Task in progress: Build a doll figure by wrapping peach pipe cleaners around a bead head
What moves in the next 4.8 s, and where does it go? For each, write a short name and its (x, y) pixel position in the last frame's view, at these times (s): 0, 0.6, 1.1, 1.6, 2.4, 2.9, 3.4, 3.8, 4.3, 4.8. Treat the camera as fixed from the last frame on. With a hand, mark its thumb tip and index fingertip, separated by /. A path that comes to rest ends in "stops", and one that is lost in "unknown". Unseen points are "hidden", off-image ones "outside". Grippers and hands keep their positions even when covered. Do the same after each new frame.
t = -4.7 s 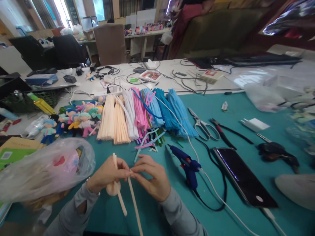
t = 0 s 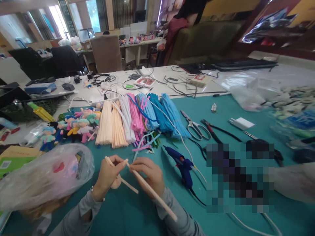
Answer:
peach pipe cleaner doll with bead head: (117, 178) (123, 185) (122, 182) (121, 182) (119, 182) (122, 187) (123, 182) stops
long peach pipe cleaner: (152, 191) (134, 155) (148, 161) (156, 175) (146, 161) (131, 158) (118, 159) (113, 155) (111, 157) (111, 160)
left hand: (129, 161)/(125, 165) (134, 177)/(133, 182) (127, 166)/(123, 171) (128, 161)/(125, 163) (132, 167)/(128, 172) (136, 179)/(132, 182) (132, 172)/(130, 175) (132, 171)/(126, 174) (130, 172)/(127, 175) (129, 173)/(127, 176)
right hand: (133, 168)/(129, 170) (131, 168)/(135, 170) (131, 164)/(135, 169) (133, 163)/(136, 170) (134, 166)/(134, 171) (130, 169)/(134, 173) (136, 165)/(134, 171) (132, 173)/(132, 173) stops

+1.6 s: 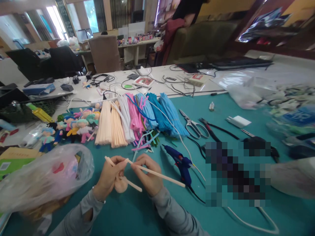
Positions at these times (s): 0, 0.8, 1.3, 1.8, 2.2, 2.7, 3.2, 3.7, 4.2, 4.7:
long peach pipe cleaner: (156, 174) (145, 160) (130, 157) (117, 158) (113, 154) (111, 157) (110, 159) (109, 161) (107, 172) (121, 189)
left hand: (127, 160)/(124, 163) (131, 166)/(128, 171) (135, 178)/(131, 181) (132, 171)/(130, 174) (131, 170)/(126, 173) (130, 171)/(127, 175) (129, 172)/(127, 175) (129, 171)/(127, 175) (126, 169)/(127, 171) (129, 169)/(130, 173)
right hand: (133, 162)/(136, 169) (133, 165)/(133, 170) (130, 168)/(134, 172) (135, 163)/(134, 170) (131, 172)/(132, 172) (132, 172)/(132, 173) (131, 173)/(132, 174) (132, 173)/(132, 174) (131, 170)/(132, 171) (133, 169)/(134, 175)

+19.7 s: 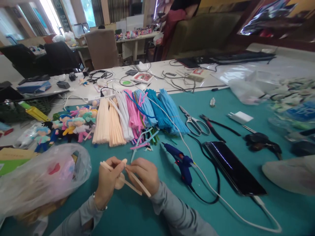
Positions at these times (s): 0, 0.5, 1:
long peach pipe cleaner: (138, 181) (138, 176) (136, 167)
right hand: (128, 168)/(125, 170) (128, 160)/(125, 163) (125, 162)/(129, 165)

